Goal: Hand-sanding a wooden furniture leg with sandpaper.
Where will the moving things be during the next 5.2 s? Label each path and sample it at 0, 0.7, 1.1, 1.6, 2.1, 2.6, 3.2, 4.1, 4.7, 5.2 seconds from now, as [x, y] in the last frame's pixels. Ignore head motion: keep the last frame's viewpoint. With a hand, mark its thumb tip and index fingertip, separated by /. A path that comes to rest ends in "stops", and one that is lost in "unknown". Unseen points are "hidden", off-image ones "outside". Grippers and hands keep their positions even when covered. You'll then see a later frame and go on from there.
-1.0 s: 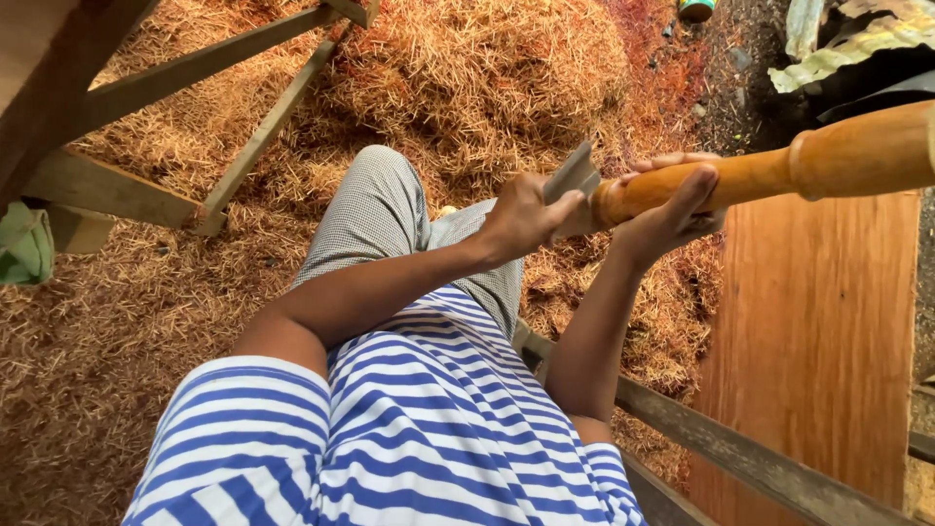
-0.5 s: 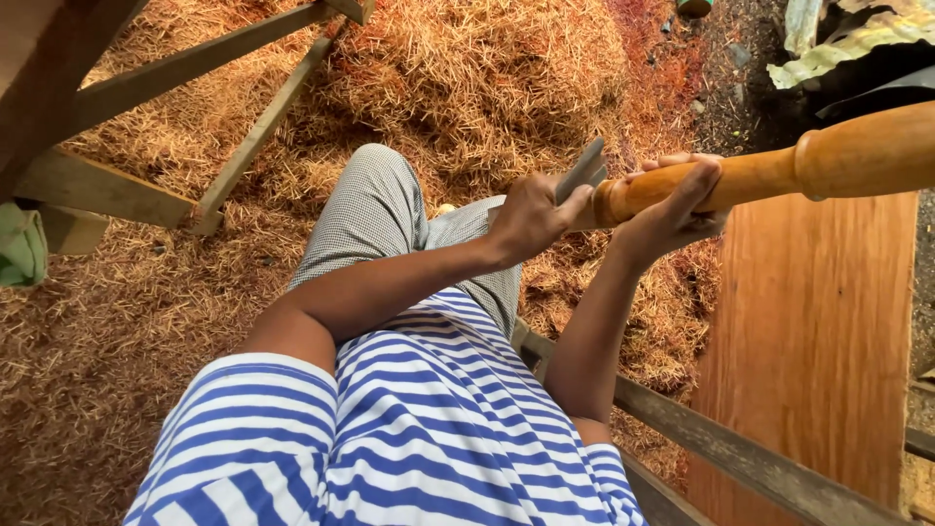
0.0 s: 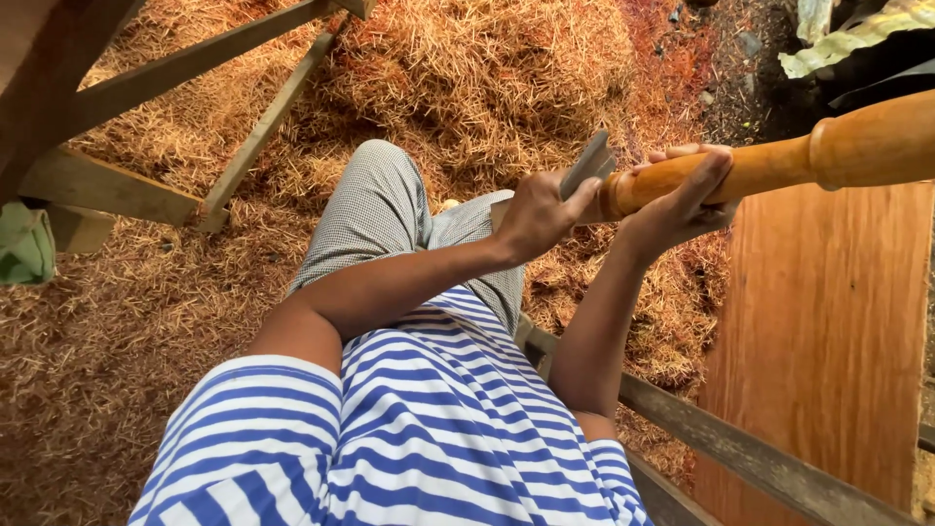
turned wooden furniture leg: [760, 168] [748, 180] [771, 176] [748, 174] [745, 171] [735, 167] [783, 215] [769, 168] [768, 182] [776, 205]
folded gray sandpaper: [587, 164] [581, 143] [579, 172] [580, 162] [569, 173] [563, 169] [558, 167] [596, 248] [594, 258] [560, 173]
left hand: [594, 182]/[595, 191] [587, 156]/[581, 176] [590, 194]/[591, 208] [590, 179]/[591, 189] [577, 191]/[576, 199] [573, 184]/[578, 198] [569, 186]/[564, 208] [579, 254]/[569, 238] [578, 252]/[558, 244] [566, 195]/[564, 213]
right hand: [726, 153]/[701, 153] [720, 177]/[695, 161] [748, 179]/[718, 157] [719, 167]/[691, 159] [719, 159]/[694, 156] [701, 160]/[683, 150] [780, 247]/[722, 191] [749, 176]/[722, 155] [747, 193]/[718, 161] [774, 243]/[741, 176]

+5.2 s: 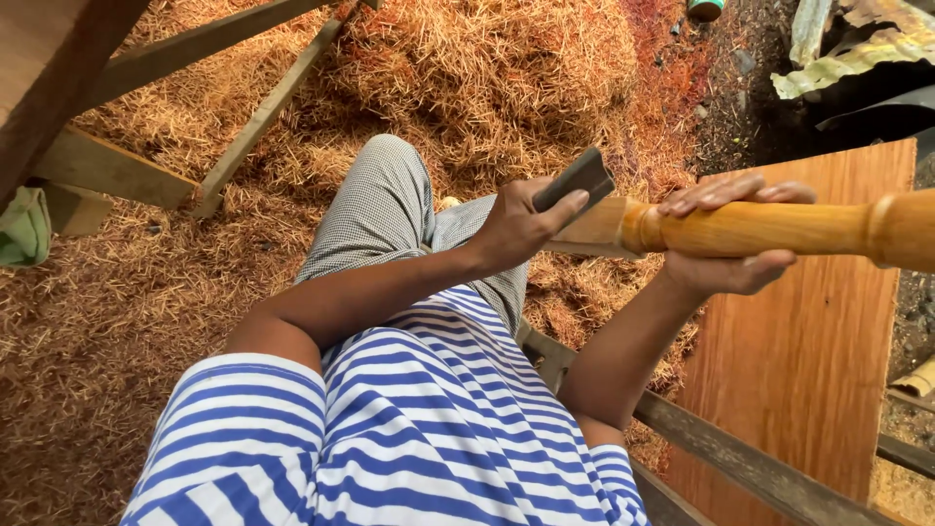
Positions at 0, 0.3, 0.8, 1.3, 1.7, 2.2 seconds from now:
turned wooden furniture leg: [796, 229] [780, 200] [759, 199] [768, 188] stops
folded gray sandpaper: [577, 181] [590, 180] [609, 156] [606, 162] [596, 168] [600, 168]
left hand: [582, 204]/[577, 221] [600, 193]/[598, 213] [611, 170]/[604, 188] [610, 179]/[606, 201] [599, 185]/[597, 200] [605, 186]/[604, 200]
right hand: [792, 266]/[762, 197] [787, 236]/[751, 171] [756, 219]/[719, 172] [757, 200]/[728, 171] [748, 194]/[725, 166] [755, 190]/[736, 168]

